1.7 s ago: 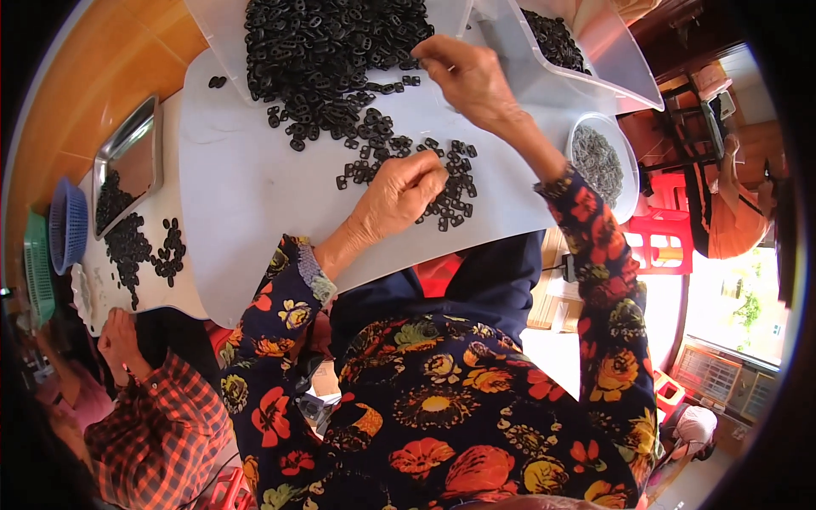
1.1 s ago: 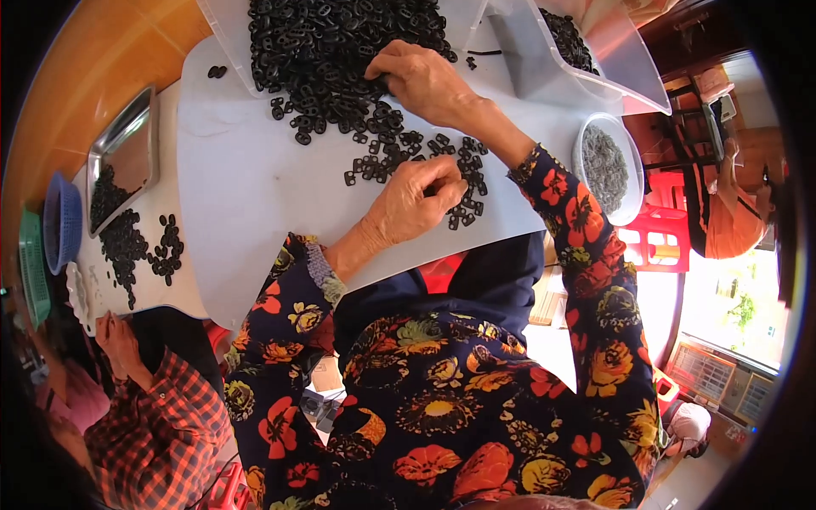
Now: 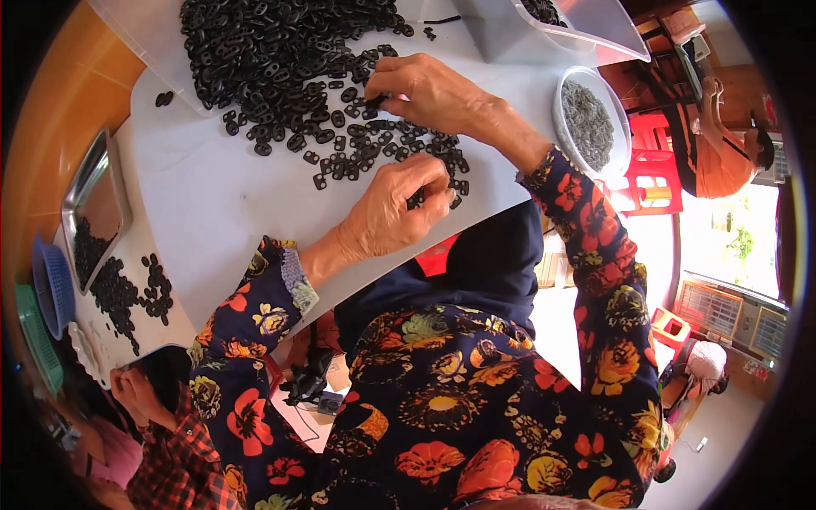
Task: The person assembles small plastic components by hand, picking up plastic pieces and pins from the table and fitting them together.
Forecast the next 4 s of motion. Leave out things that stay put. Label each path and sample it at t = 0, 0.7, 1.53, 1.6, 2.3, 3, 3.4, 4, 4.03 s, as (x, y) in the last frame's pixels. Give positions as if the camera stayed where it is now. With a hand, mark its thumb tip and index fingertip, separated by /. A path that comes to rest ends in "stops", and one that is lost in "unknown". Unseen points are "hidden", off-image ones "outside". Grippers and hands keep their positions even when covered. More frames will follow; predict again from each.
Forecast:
small black plastic buckle frame: hidden (396, 120) (393, 116) (389, 122) (377, 133) (364, 156) (370, 153) (382, 155) (384, 155)
left hand: (441, 194)/(433, 191) (428, 187)/(420, 186) (390, 133)/(389, 135) (390, 130)/(388, 133) (377, 135)/(388, 139) (358, 152)/(368, 159) (365, 151)/(375, 154) (377, 153)/(384, 156) (378, 153)/(386, 156)
right hand: (390, 100)/(376, 94) (407, 117)/(398, 110) (406, 112)/(399, 102) (403, 117)/(396, 105) (393, 128)/(391, 128) (536, 92)/(538, 88) (564, 107)/(574, 90) (579, 87)/(589, 96) (582, 86)/(592, 95)

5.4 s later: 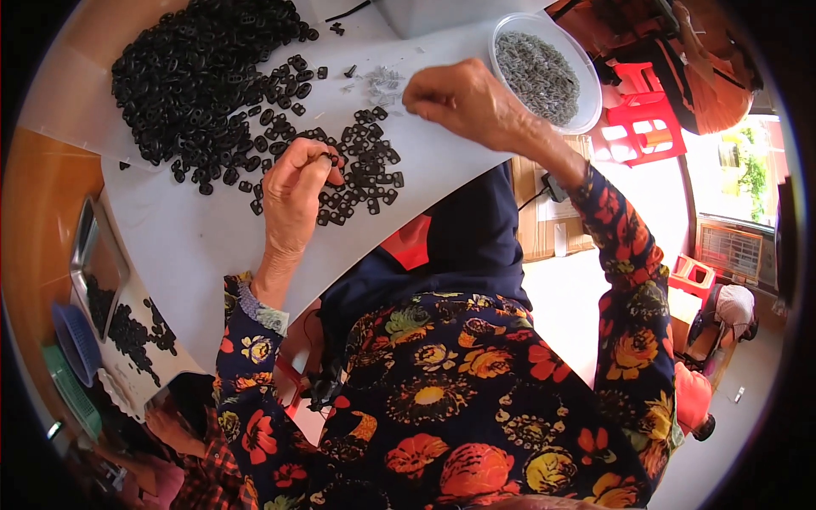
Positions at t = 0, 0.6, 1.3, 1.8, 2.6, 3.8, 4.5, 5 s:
small black plastic buckle frame: (330, 159) (335, 158) (347, 153) (357, 153) (357, 148) (344, 138) (380, 114) (376, 122)
left hand: (324, 159)/(333, 159) (327, 158)/(336, 158) (339, 154)/(348, 156) (348, 155)/(359, 159) (355, 154)/(358, 159) (348, 154)/(353, 151) (300, 104)/(304, 96) (298, 96)/(303, 86)
right hand: (419, 102)/(416, 96) (406, 140)/(403, 136) (396, 128)/(386, 118) (366, 140)/(356, 137) (366, 137)/(357, 120) (355, 131)/(360, 136) (385, 120)/(382, 113) (380, 132)/(380, 121)

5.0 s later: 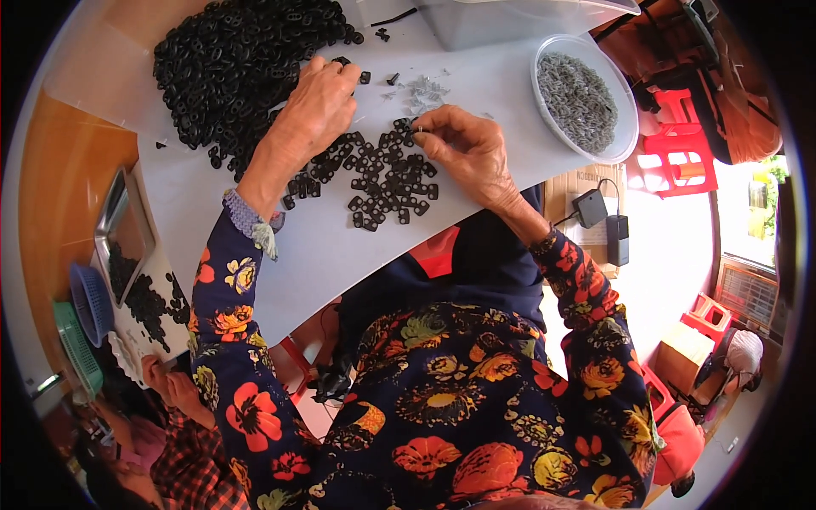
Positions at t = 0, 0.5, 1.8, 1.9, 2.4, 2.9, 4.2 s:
black oval plastic shell: hidden (400, 124) (417, 112) (415, 115) (412, 127) (418, 131) (414, 124)
left hand: (341, 97)/(346, 87) (391, 122)/(399, 118) (411, 118)/(409, 125) (407, 117)/(407, 129) (407, 118)/(405, 142) (412, 119)/(414, 140) (408, 121)/(403, 134)
right hand: (418, 141)/(418, 130) (425, 129)/(414, 119) (431, 123)/(426, 99) (427, 126)/(422, 101) (410, 148)/(412, 116) (412, 150)/(421, 125) (423, 140)/(419, 109)

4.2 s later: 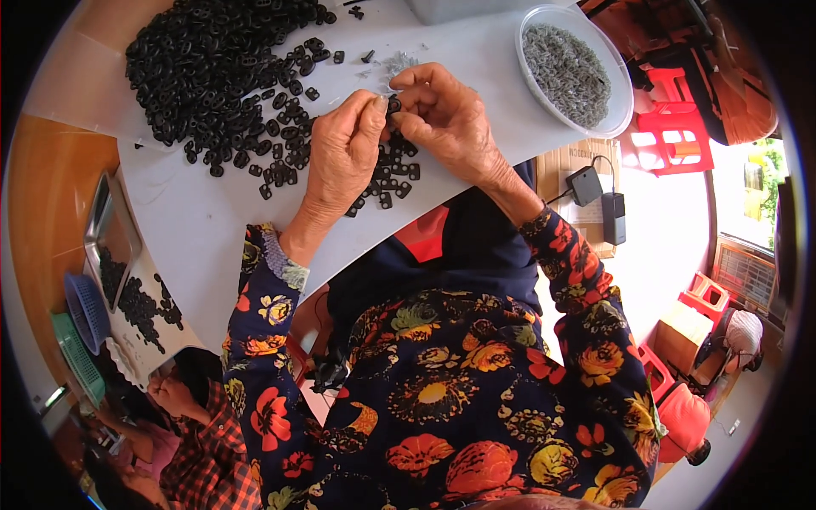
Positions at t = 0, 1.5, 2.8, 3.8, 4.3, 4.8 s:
small black plastic buckle frame: (394, 106) (392, 105) (392, 120) (399, 114) (397, 118) (403, 90)
black oval plastic shell: (393, 103) (390, 100) (391, 119) (397, 113) (396, 118) (403, 90)
right hand: (403, 119)/(397, 87) (404, 115)/(400, 84) (386, 138)/(393, 110) (392, 128)/(400, 108) (389, 134)/(398, 110) (403, 95)/(412, 72)

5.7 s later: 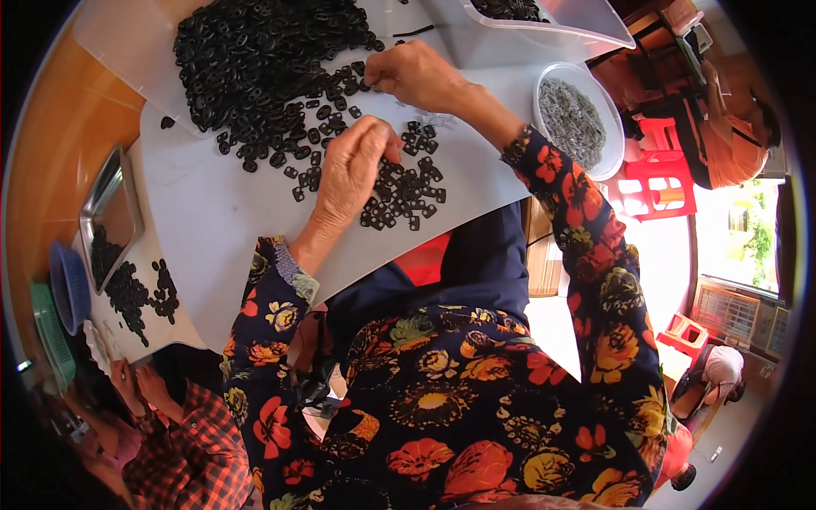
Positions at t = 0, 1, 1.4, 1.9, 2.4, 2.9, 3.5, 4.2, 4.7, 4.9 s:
small black plastic buckle frame: (369, 84) (393, 125) (385, 132) (387, 135) (399, 135) (364, 112) (326, 95) (339, 105) (366, 117) (370, 119)
left hand: (383, 122)/(393, 142) (388, 127)/(394, 121) (383, 135)/(390, 134) (380, 135)/(385, 135) (390, 135)/(400, 140) (355, 112)/(366, 110) (320, 97)/(333, 93) (330, 103)/(343, 102) (356, 113)/(367, 114) (362, 116)/(373, 119)
right hand: (382, 84)/(372, 75) (406, 124)/(399, 117) (434, 99)/(432, 97) (487, 126)/(483, 119) (413, 129)/(408, 129) (431, 99)/(425, 98) (411, 74)/(400, 71) (427, 116)/(423, 114) (424, 133)/(426, 129) (425, 134)/(428, 128)

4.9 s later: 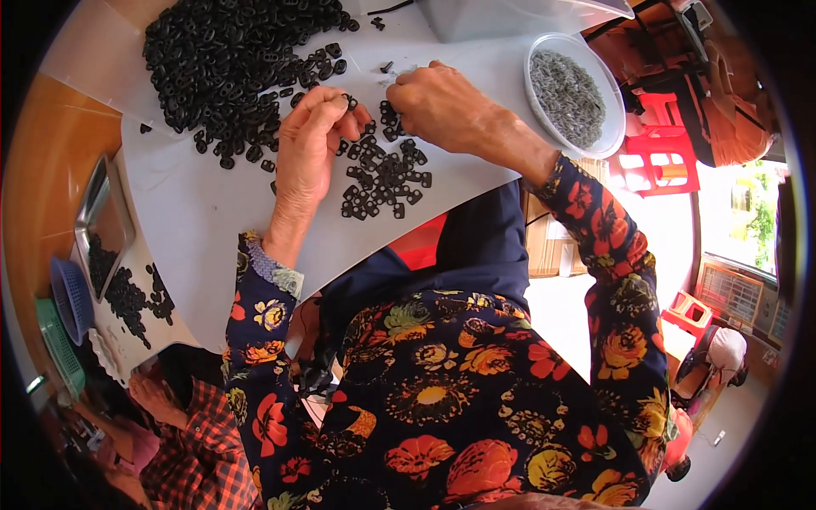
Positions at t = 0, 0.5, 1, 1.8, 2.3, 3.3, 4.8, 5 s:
small black plastic buckle frame: (349, 101) (376, 116) (379, 114) (377, 113) (373, 110) (373, 110) (383, 107) (416, 94)
left hand: (340, 98)/(353, 101) (366, 116)/(375, 124) (367, 114)/(380, 120) (371, 118)/(380, 118) (369, 118)/(379, 115) (367, 115)/(380, 115) (359, 95)/(367, 109) (339, 63)/(334, 62)
right hand: (412, 113)/(416, 107) (396, 101)/(387, 95) (391, 102)/(383, 93) (391, 102)/(386, 90) (390, 98)/(382, 82) (383, 100)/(387, 108) (395, 105)/(393, 108) (416, 103)/(412, 98)

